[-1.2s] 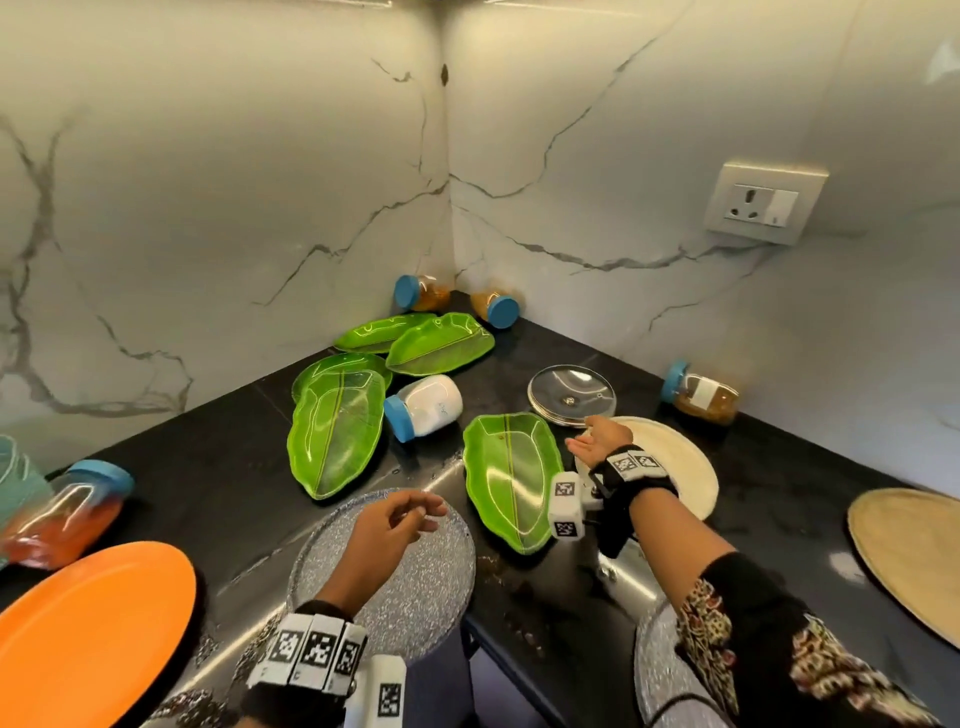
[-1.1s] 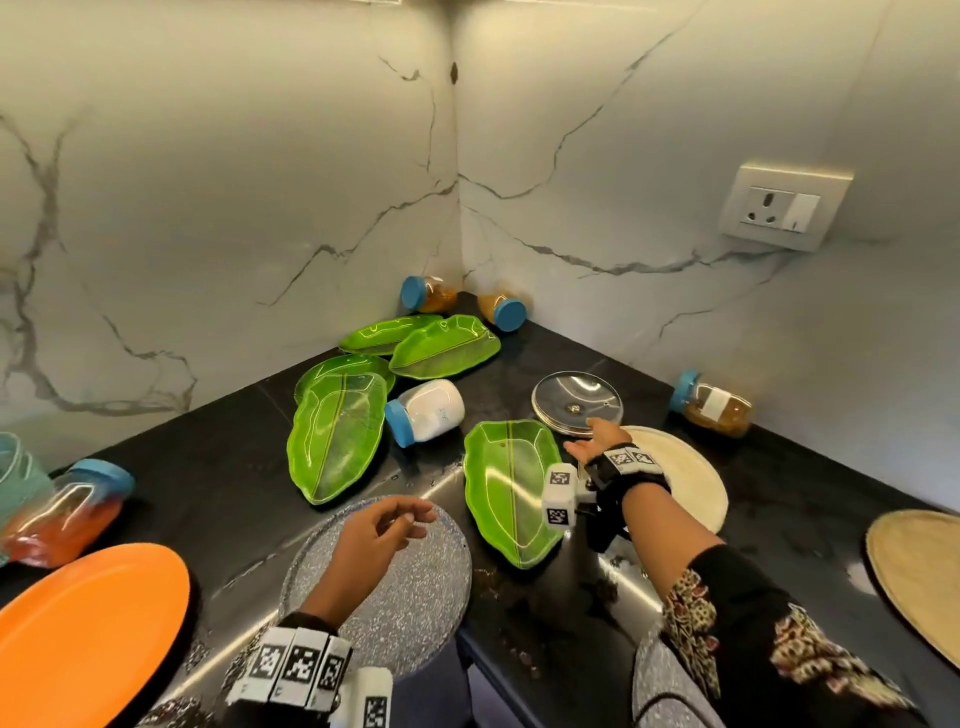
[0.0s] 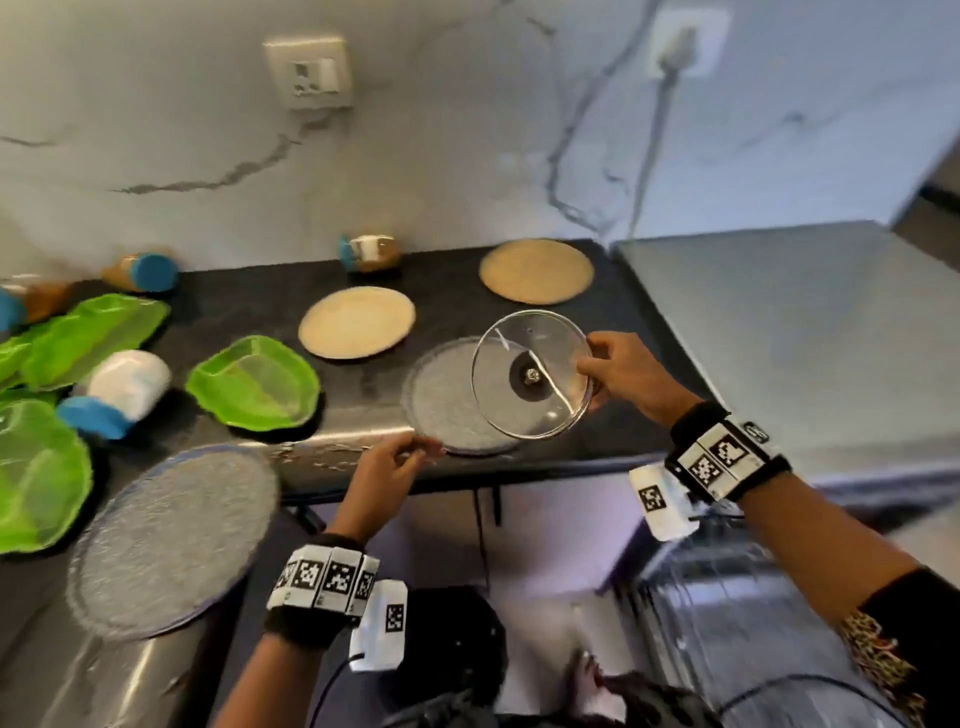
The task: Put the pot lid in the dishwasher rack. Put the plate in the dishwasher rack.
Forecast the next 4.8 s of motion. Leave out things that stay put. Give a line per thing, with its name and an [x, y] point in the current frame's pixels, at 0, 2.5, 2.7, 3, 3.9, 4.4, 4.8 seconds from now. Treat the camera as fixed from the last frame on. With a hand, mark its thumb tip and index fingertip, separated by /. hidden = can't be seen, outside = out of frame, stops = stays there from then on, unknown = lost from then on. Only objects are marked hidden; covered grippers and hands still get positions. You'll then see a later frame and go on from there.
small glass pot lid: [531, 375] outside stops
grey speckled plate: [462, 396] [462, 396] [462, 396] [462, 396] [462, 396] [462, 396] [450, 380]

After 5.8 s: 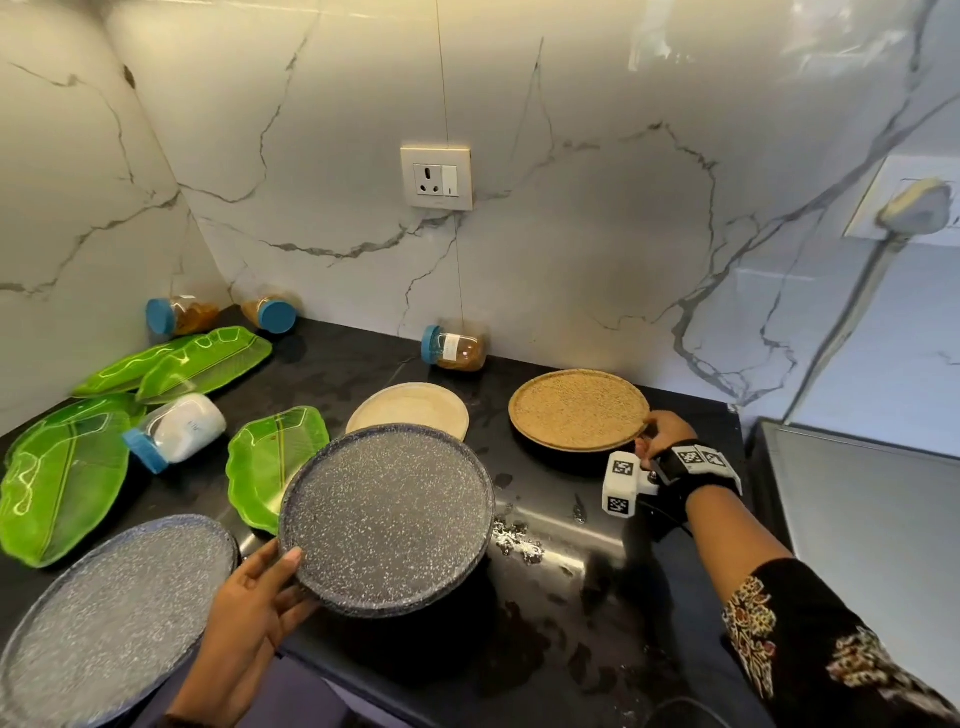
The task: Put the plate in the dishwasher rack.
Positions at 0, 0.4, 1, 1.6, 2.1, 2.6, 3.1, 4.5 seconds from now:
grey speckled plate: [386, 519] [378, 526] outside outside outside outside outside outside
tan speckled plate: [579, 410] [574, 413] outside hidden hidden outside outside outside
left hand: [301, 552]/[303, 537] [290, 562]/[296, 540] outside outside outside outside outside outside
right hand: [633, 428]/[632, 427] [613, 419]/[618, 412] outside unknown

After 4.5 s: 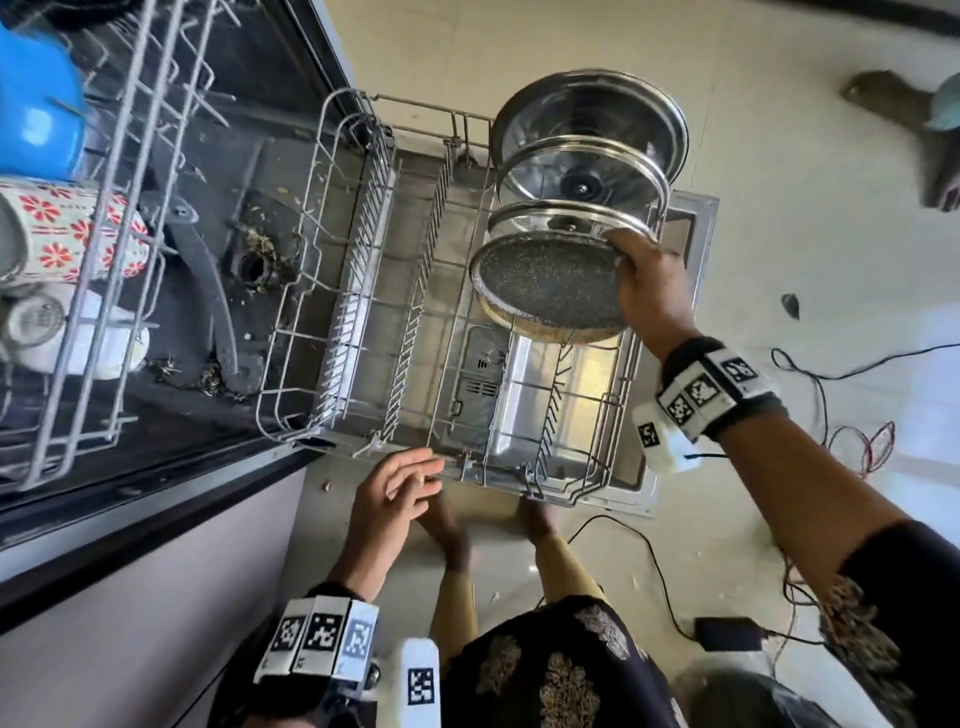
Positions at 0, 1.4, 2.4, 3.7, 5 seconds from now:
left hand: [432, 464]/[435, 453] [360, 637]/[374, 614] unknown
right hand: [632, 256]/[608, 228] [554, 463]/[535, 466] unknown

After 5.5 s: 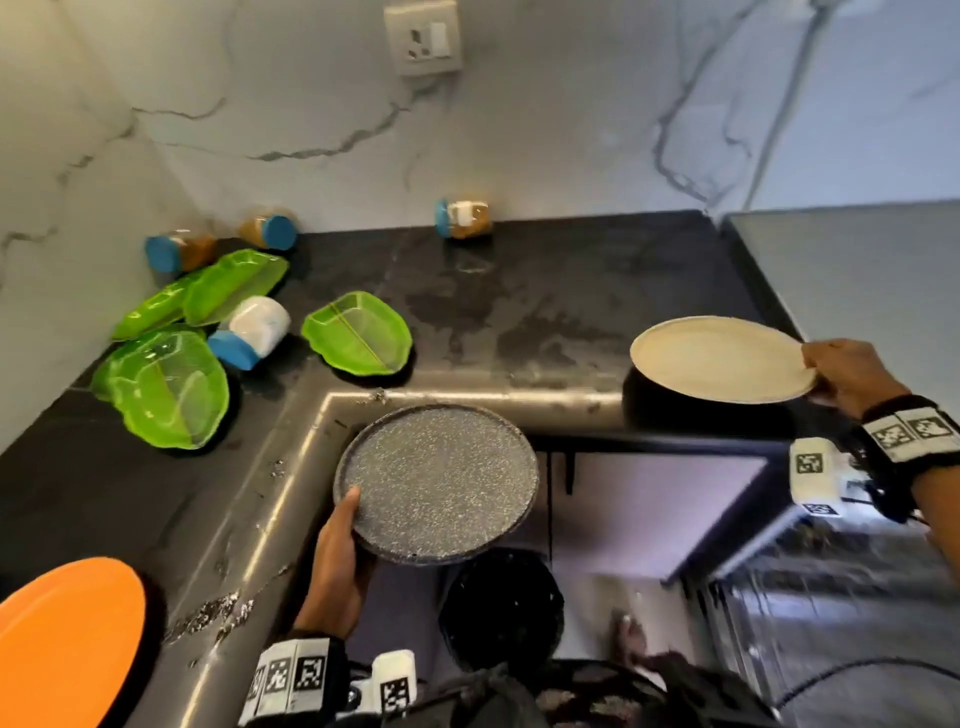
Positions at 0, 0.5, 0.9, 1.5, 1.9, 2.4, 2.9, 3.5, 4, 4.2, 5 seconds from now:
grey speckled plate: [437, 483] [659, 612] [826, 694] outside [821, 724] outside outside outside outside outside outside
cream plate: [723, 359] outside outside outside outside outside stops
left hand: [361, 487]/[387, 483] [594, 574]/[610, 587] [809, 704]/[806, 676] outside outside/[817, 719] outside/[840, 727] outside outside outside outside [623, 660]/[634, 650]
right hand: [796, 354]/[792, 353] outside outside outside outside outside outside outside outside outside [773, 662]/[772, 672]

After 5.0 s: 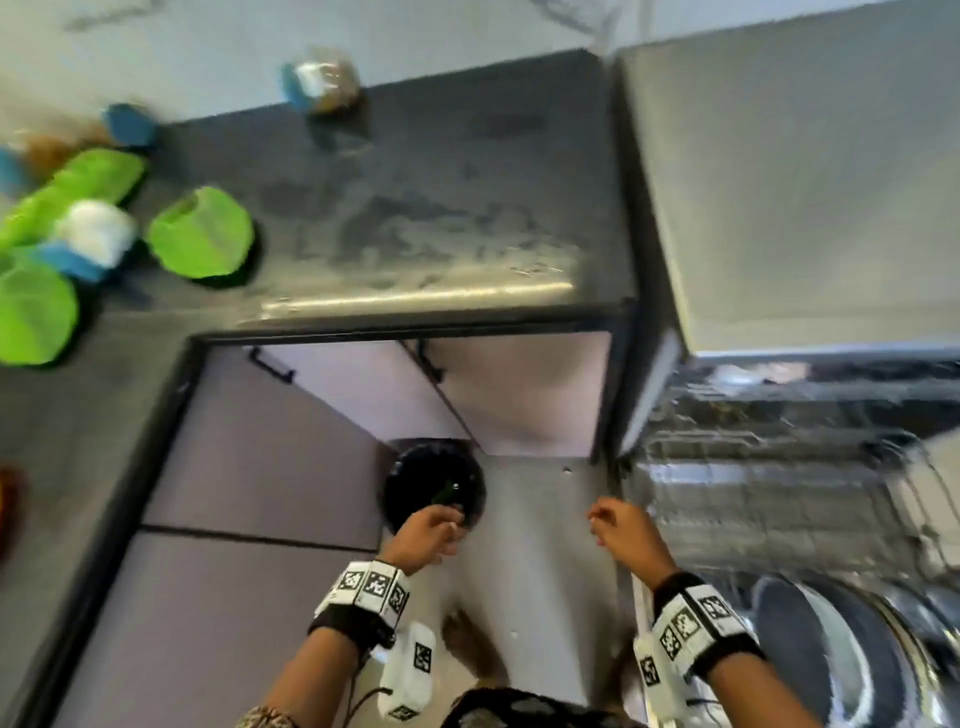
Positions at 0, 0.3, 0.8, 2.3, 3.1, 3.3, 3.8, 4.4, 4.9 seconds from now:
orange plate: hidden outside outside [564, 487] [728, 667] [750, 650] [731, 651] [750, 647] [763, 647]
left hand: [451, 528]/[463, 520] [253, 543]/[265, 532] outside [383, 439]/[397, 445] [612, 555]/[624, 569] [642, 541]/[658, 554] [628, 544]/[644, 561] [625, 556]/[643, 573] [624, 563]/[640, 579]
right hand: [595, 528]/[588, 536] [415, 516]/[398, 522] [158, 485]/[139, 497] [642, 499]/[637, 487] outside/[752, 724] [761, 713]/[764, 693] [749, 699]/[751, 699] [775, 694]/[773, 686] [782, 694]/[778, 685]

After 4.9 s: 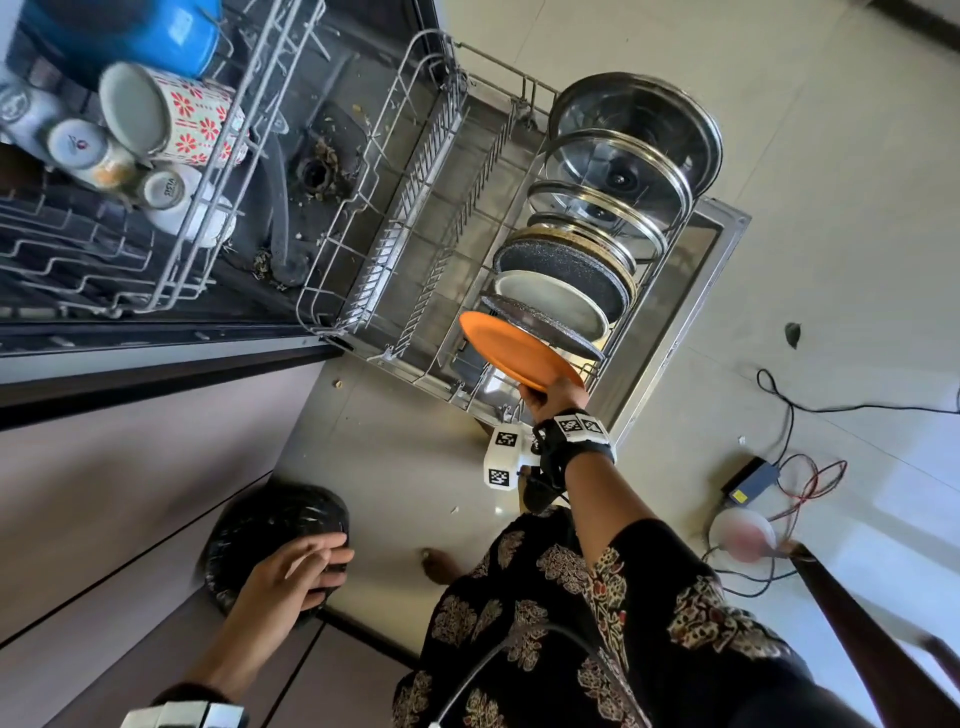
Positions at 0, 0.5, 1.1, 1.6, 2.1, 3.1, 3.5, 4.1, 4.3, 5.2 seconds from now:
orange plate: [521, 353] [530, 327] [511, 365] [514, 355] [518, 345] hidden hidden hidden hidden hidden
left hand: [325, 550]/[350, 540] [327, 554]/[350, 546] [323, 557]/[347, 545] [328, 566]/[352, 555] [334, 567]/[357, 558] outside outside outside outside outside
right hand: [549, 384]/[542, 381] [575, 356]/[558, 356] [541, 389]/[542, 386] unknown

